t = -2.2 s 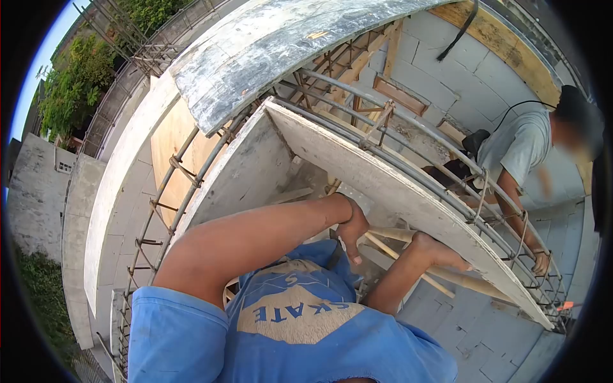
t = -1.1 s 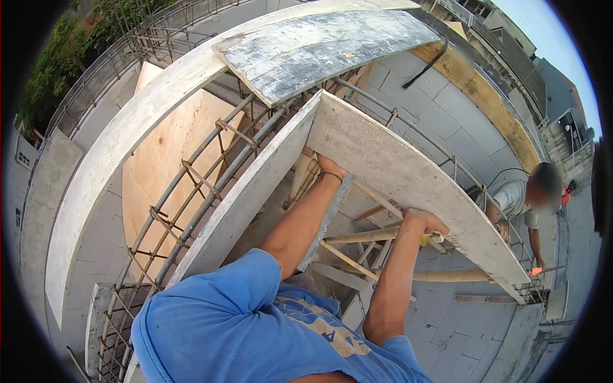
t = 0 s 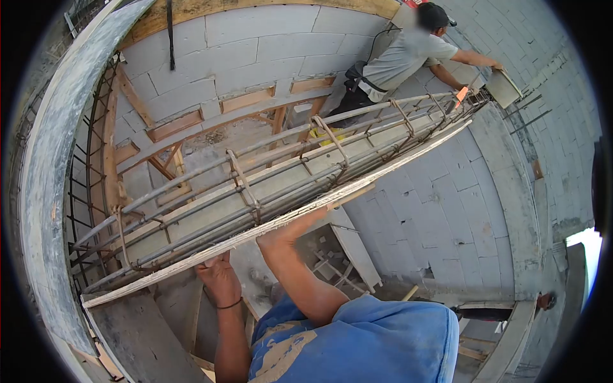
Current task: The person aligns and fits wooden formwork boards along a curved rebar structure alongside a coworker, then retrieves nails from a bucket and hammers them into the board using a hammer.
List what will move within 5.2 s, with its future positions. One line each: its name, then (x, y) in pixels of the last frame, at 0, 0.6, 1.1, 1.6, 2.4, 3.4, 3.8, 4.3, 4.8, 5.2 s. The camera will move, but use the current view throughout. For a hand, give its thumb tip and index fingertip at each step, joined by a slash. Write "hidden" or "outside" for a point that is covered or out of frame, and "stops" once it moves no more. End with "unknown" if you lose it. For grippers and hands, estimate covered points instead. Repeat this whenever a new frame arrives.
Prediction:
long pale plywood formwork board: (287, 218) (336, 236) (303, 192) (324, 161) (287, 192) (225, 203) (217, 206) (211, 216) (235, 223) (221, 211)
white plastic bucket: (503, 88) (503, 88) (503, 88) (503, 88) (503, 88) (326, 19) (99, 79) (19, 196) (25, 197) (35, 155)
left hand: (208, 251)/(209, 243) (249, 261)/(246, 252) (237, 235)/(246, 239) (232, 223)/(240, 218) (240, 231)/(240, 229) (246, 225)/(244, 222) (247, 227)/(238, 220) (250, 227)/(246, 221) (257, 226)/(251, 218) (241, 235)/(226, 223)
right hand: (326, 201)/(301, 172) (316, 209)/(294, 189) (323, 201)/(302, 179) (326, 194)/(290, 191) (404, 216)/(416, 210) (411, 38)/(413, 39) outside unknown

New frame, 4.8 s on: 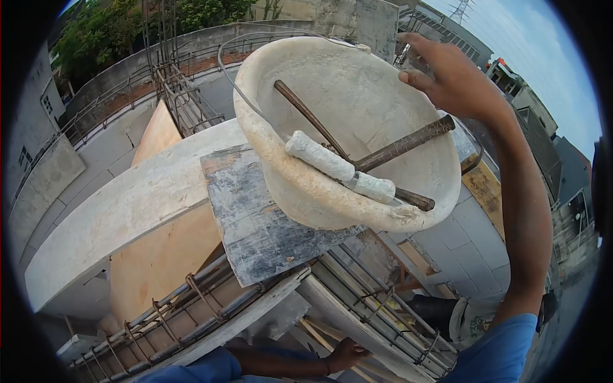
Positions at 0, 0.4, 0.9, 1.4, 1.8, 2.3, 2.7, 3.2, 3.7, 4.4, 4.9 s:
long pale plywood formwork board: (362, 331) (382, 329) (379, 319) (378, 332) (384, 331) (412, 353) (359, 329) hidden hidden hidden hidden
white plastic bucket: (345, 139) (363, 132) (346, 171) (417, 260) outside outside outside (280, 331) (276, 328) stops
claw hammer: (397, 148) (397, 148) (397, 148) (397, 148) (397, 148) (397, 148) (397, 148) (397, 148) (397, 148) (397, 148) (264, 340)
left hand: (370, 348)/(370, 340) (371, 348)/(372, 333) (375, 348)/(371, 337) (375, 346)/(372, 340) (378, 347)/(373, 343) (374, 344)/(370, 337) (371, 347)/(369, 338) (328, 351)/(333, 337) (258, 323)/(259, 321) (256, 322)/(256, 320) (261, 327)/(262, 327)
right hand: (407, 67)/(403, 37) (483, 127)/(490, 109) (455, 189)/(432, 190) (501, 299)/(478, 278) unknown

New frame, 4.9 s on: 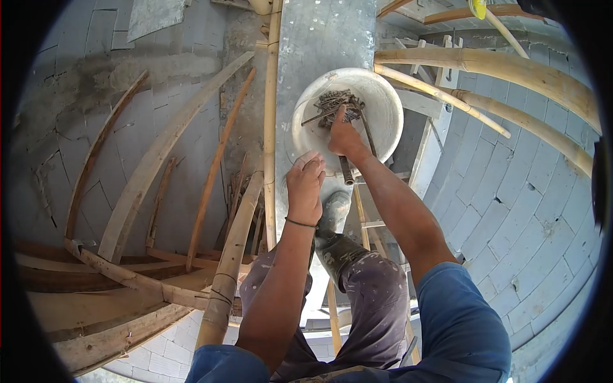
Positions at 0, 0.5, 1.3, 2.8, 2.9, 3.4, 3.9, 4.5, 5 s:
claw hammer: (343, 163) (331, 198) (323, 198) (319, 189) (322, 189) (307, 190) (310, 189) (305, 188) (301, 189)
rusty long-handled pincers: (324, 114) (324, 114) (345, 128) (339, 129) (344, 123) stops
left hand: (316, 156)/(317, 150) (328, 162)/(333, 167) (317, 155)/(319, 159) (318, 149)/(319, 154) (326, 150)/(324, 155) (316, 153)/(308, 155) (324, 155)/(313, 154) (319, 151)/(308, 150) (314, 152)/(305, 151)
right hand: (334, 138)/(348, 101) (353, 147)/(347, 140) (347, 150)/(328, 139) (340, 109)/(343, 103) (336, 132)/(337, 129) (333, 150)/(330, 148) (336, 93)/(335, 94) (339, 144)/(343, 144) (327, 157)/(328, 153)

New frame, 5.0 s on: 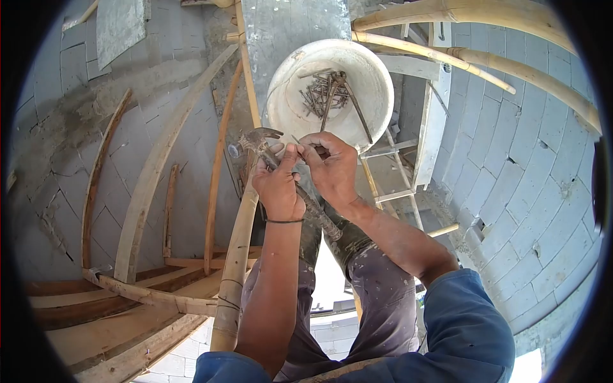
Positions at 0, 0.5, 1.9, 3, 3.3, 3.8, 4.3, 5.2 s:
claw hammer: (290, 182) (286, 183) (286, 174) (412, 378) outside hidden hidden hidden
handful of nails: (296, 144) (293, 156) (297, 146) hidden hidden hidden hidden hidden
left hand: (291, 143)/(282, 142) (288, 144)/(277, 145) (294, 133)/(283, 134) (454, 358)/(448, 354) unknown
right hand: (306, 145)/(307, 141) (320, 117)/(337, 98) (327, 68)/(327, 72) (435, 372)/(437, 353) outside unknown

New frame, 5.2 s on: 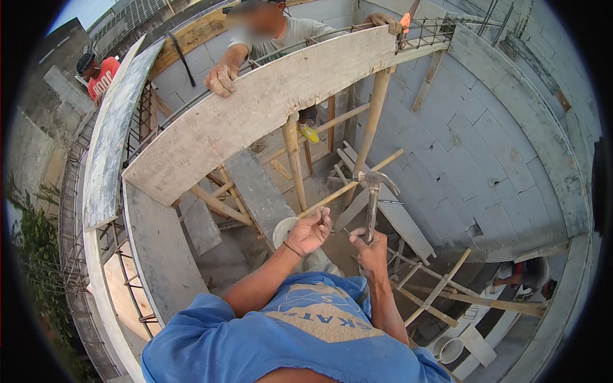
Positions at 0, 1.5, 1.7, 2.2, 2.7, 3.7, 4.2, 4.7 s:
long pale plywood formwork board: (266, 100) (266, 100) (258, 105) (258, 101) (252, 104) (256, 95) (254, 97) (252, 103)
claw hammer: (372, 209) (377, 191) (372, 187) (348, 189) (346, 199) (112, 167) (122, 172) (127, 171)
handful of nails: (323, 219) (265, 146) (265, 143) (258, 134) (257, 137) hidden hidden hidden
left hand: (316, 209)/(319, 207) (262, 142)/(268, 140) (262, 139)/(267, 137) (258, 130)/(263, 129) (257, 133)/(263, 132) (260, 127)/(264, 125) (252, 126)/(255, 119) (252, 128)/(257, 122)
right hand: (352, 235)/(352, 234) (364, 219)/(367, 205) (359, 218)/(362, 203) (339, 218)/(340, 205) (336, 232)/(336, 219) (127, 171)/(132, 163) (139, 179)/(142, 171) (143, 176)/(144, 166)

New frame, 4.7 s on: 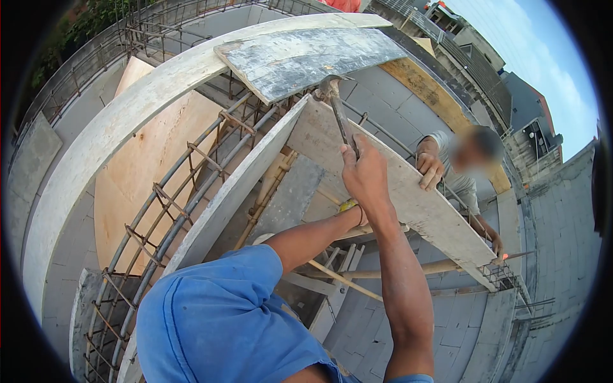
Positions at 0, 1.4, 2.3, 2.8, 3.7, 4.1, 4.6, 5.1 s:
claw hammer: (341, 117) (374, 288) (374, 263) (374, 269) (364, 237) (355, 256) (358, 243) (368, 252)
left hand: (388, 204)/(393, 205) (389, 213)/(391, 215) (388, 215)/(389, 220) (390, 209)/(390, 214) (393, 210)/(392, 213) (392, 209)/(392, 212) (393, 208)/(392, 212) (379, 203)/(375, 209)
right hand: (348, 144)/(353, 137) (361, 299)/(355, 295) (366, 273)/(358, 269) (368, 278)/(364, 276) (360, 241)/(365, 244) (361, 239)/(366, 242) (356, 238)/(361, 242) (355, 251)/(360, 253)

